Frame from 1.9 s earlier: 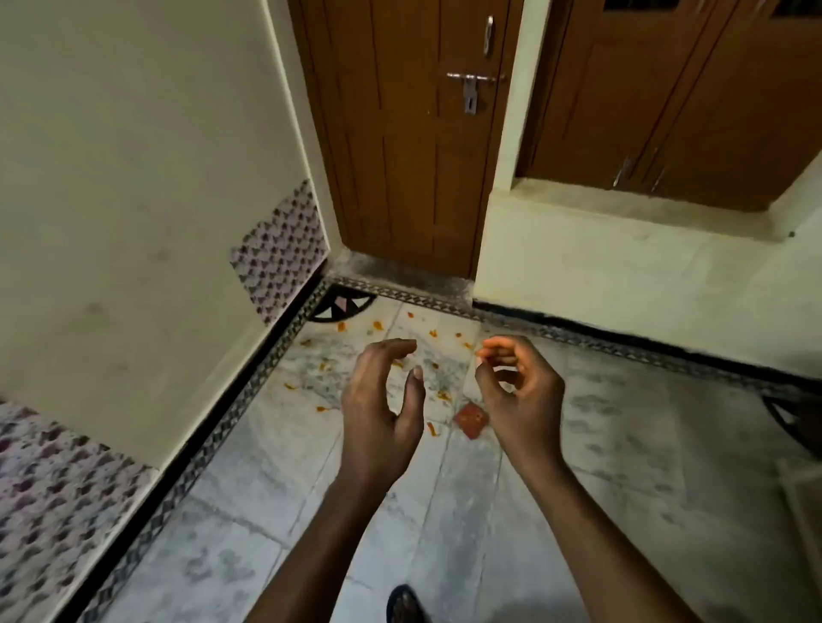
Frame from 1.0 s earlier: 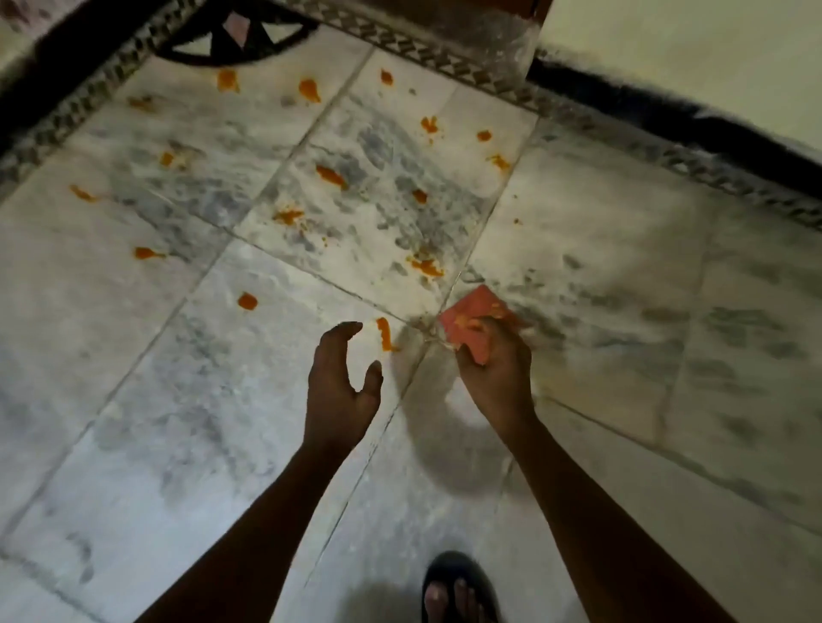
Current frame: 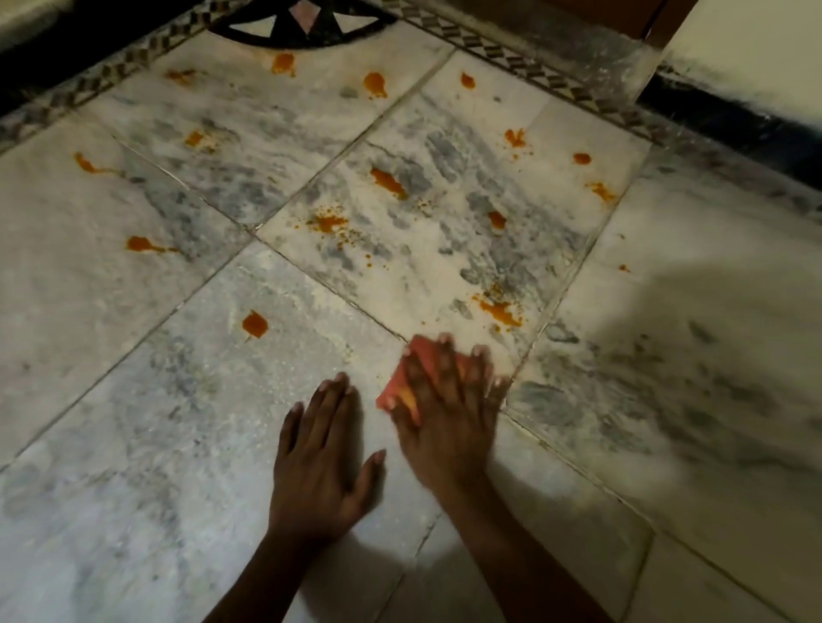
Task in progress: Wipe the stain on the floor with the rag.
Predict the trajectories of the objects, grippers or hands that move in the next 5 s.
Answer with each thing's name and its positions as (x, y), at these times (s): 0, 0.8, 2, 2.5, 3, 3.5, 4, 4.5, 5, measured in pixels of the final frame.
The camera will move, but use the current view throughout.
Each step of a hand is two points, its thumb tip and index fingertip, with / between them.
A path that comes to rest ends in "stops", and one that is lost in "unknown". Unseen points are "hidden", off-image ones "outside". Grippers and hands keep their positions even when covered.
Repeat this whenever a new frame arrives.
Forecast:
pinkish-red folded rag: (428, 380) (466, 304) (469, 351) (471, 354) (421, 358) (364, 309) (296, 300) (219, 336) (218, 363)
left hand: (378, 449)/(349, 388) (380, 454)/(348, 387) (377, 451)/(343, 387) (364, 453)/(329, 389) (233, 421)/(199, 380) (220, 421)/(170, 388) (178, 380)/(131, 347) (169, 378)/(120, 347) (164, 379)/(120, 345)
right hand: (398, 402)/(418, 352) (433, 315)/(462, 276) (447, 370)/(462, 324) (445, 366)/(463, 327) (394, 379)/(405, 336) (339, 326)/(357, 290) (272, 326)/(283, 286) (208, 370)/(195, 329) (213, 401)/(185, 357)

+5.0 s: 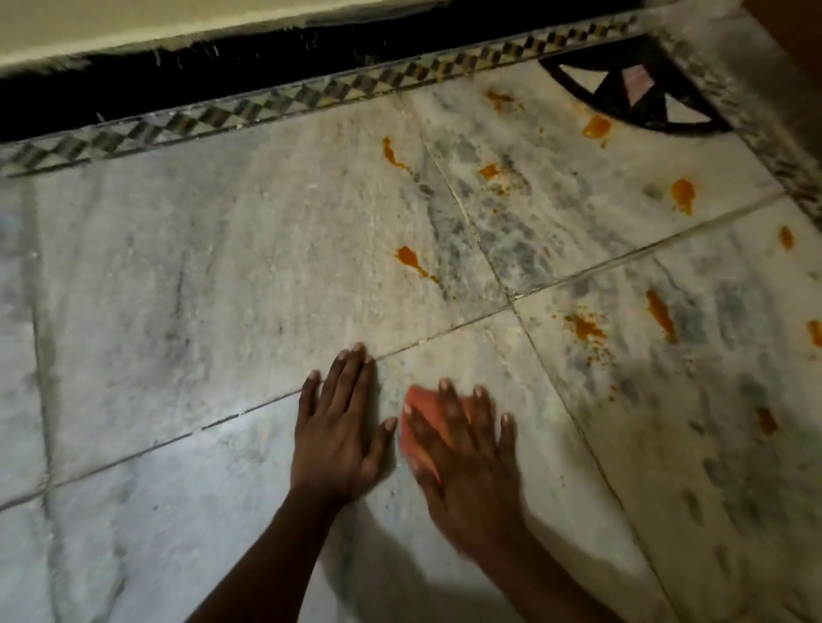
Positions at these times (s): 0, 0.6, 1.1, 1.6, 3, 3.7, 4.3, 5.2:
pinkish-red folded rag: (439, 426) (475, 438) (497, 364) (471, 274) (436, 305) (437, 208) (405, 198) (345, 134)
left hand: (389, 416)/(364, 358) (375, 410)/(364, 360) (353, 302)/(331, 261) (341, 292)/(316, 252) (331, 287)/(311, 248) (332, 289)/(317, 251) (306, 194)/(291, 155) (307, 195)/(292, 160)
right hand: (420, 462)/(417, 406) (455, 462)/(463, 409) (476, 378)/(501, 338) (445, 281)/(468, 254) (414, 319)/(447, 285) (403, 213)/(430, 190) (384, 213)/(403, 184) (330, 151)/(336, 123)

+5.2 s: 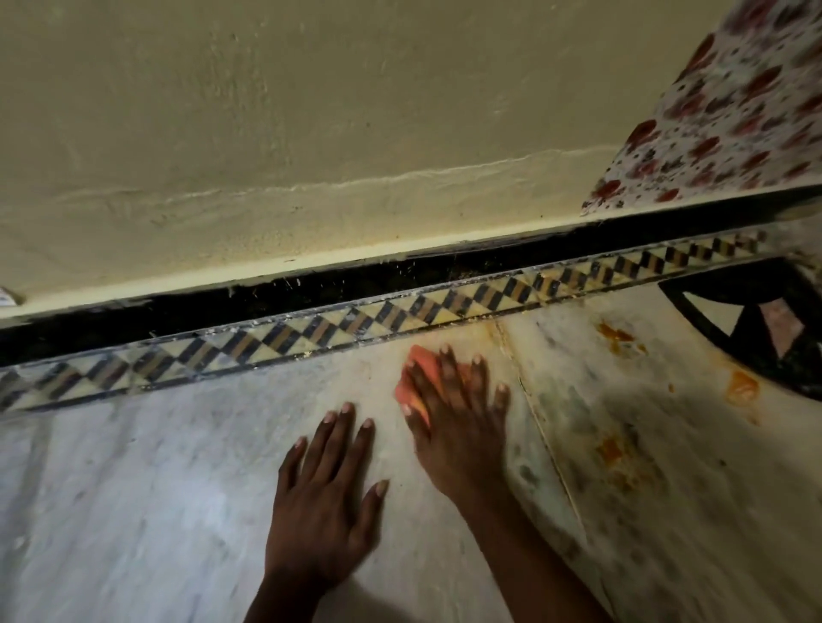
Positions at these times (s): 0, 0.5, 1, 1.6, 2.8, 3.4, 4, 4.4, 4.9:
pinkish-red folded rag: (434, 384) (398, 377) (411, 340) (443, 368) (604, 402) (571, 502) (651, 568) outside outside
left hand: (379, 480)/(366, 420) (379, 479)/(367, 420) (380, 483)/(367, 422) (379, 483)/(366, 422) (382, 491)/(372, 429) (504, 580)/(472, 505) (509, 588)/(474, 508) outside/(479, 547) outside
right hand: (413, 409)/(424, 364) (378, 409)/(380, 356) (380, 360)/(408, 310) (421, 389)/(448, 342) (571, 405)/(590, 371) (550, 538)/(558, 475) (637, 595)/(644, 528) outside outside

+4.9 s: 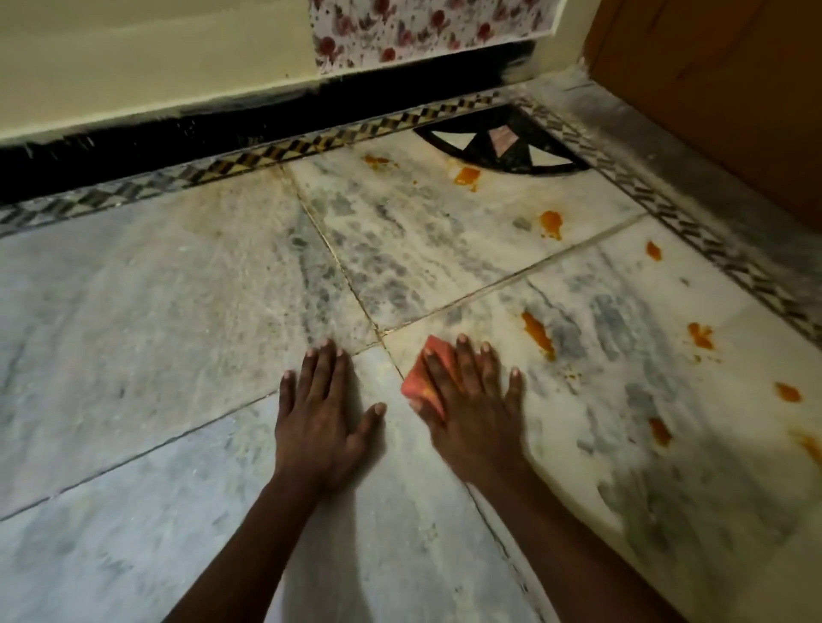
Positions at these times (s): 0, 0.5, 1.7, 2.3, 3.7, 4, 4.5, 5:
pinkish-red folded rag: (442, 375) (502, 421) (628, 455) (640, 464) outside outside outside (747, 581)
left hand: (379, 400)/(339, 348) (404, 435)/(361, 374) (514, 439)/(469, 375) (537, 498)/(510, 408) (586, 476)/(532, 400) stops
right hand: (421, 398)/(437, 353) (480, 439)/(492, 396) (590, 468)/(619, 426) (587, 446)/(621, 420) (803, 509)/outside outside/(787, 595) outside/(737, 622) (702, 576)/(714, 528)

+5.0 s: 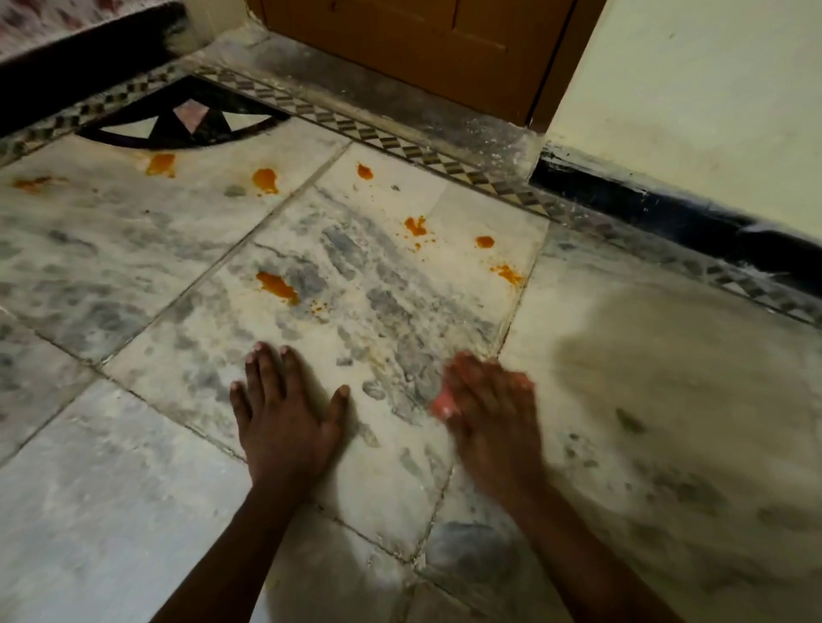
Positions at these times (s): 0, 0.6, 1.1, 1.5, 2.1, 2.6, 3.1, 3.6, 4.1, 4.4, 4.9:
pinkish-red folded rag: (480, 390) (470, 326) (408, 313) (355, 313) (270, 254) (261, 259) (255, 268) (227, 265) (163, 244) (157, 208) (140, 193)
left hand: (343, 385)/(282, 348) (333, 385)/(280, 349) (238, 349)/(205, 317) (171, 320)/(140, 284) (161, 318)/(130, 284) (154, 318)/(131, 281) (153, 320)/(135, 291) (135, 324)/(132, 304) (56, 265)/(27, 269) (53, 254)/(18, 258) (45, 280)/(3, 252)
right hand: (452, 406)/(454, 367) (433, 323)/(452, 300) (366, 317)/(388, 289) (322, 324)/(347, 291) (230, 260)/(255, 234) (224, 270)/(246, 240) (215, 280)/(231, 249) (187, 283)/(197, 250) (133, 271)/(131, 236) (116, 226)/(128, 198) (108, 204)/(127, 179)

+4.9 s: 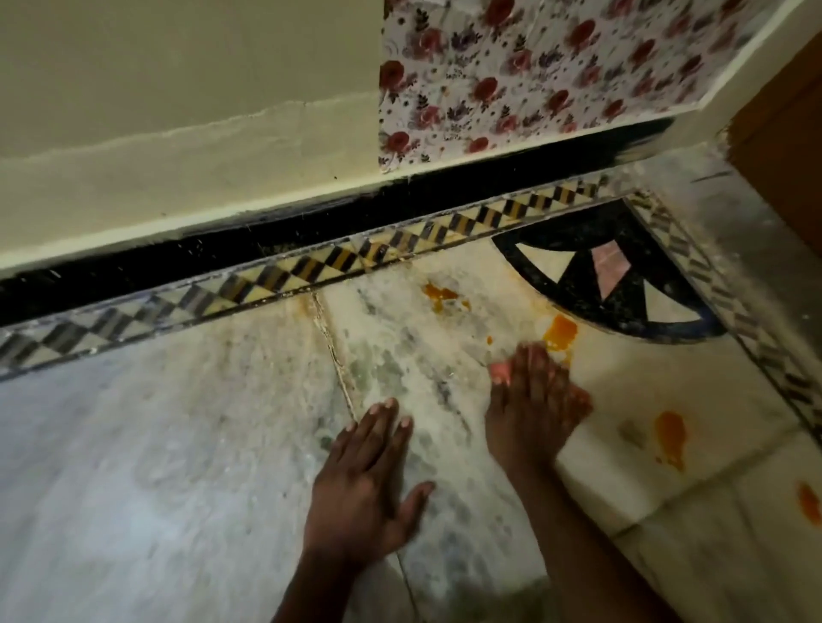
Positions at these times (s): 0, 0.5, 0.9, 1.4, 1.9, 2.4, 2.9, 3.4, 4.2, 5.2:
pinkish-red folded rag: (537, 384) (511, 346) (501, 314) (484, 267) (493, 252) (510, 236) (545, 238) (424, 283) (493, 282) (426, 296)
left hand: (427, 480)/(406, 415) (405, 391)/(384, 339) (397, 355)/(373, 306) stops
right hand: (502, 381)/(526, 347) (470, 344)/(493, 310) (467, 311)/(488, 281) (447, 259)/(476, 234) (459, 239)/(495, 223) (480, 229)/(510, 211) (523, 238)/(538, 222) (404, 305)/(401, 269) (521, 277)/(527, 263) (413, 306)/(412, 273)

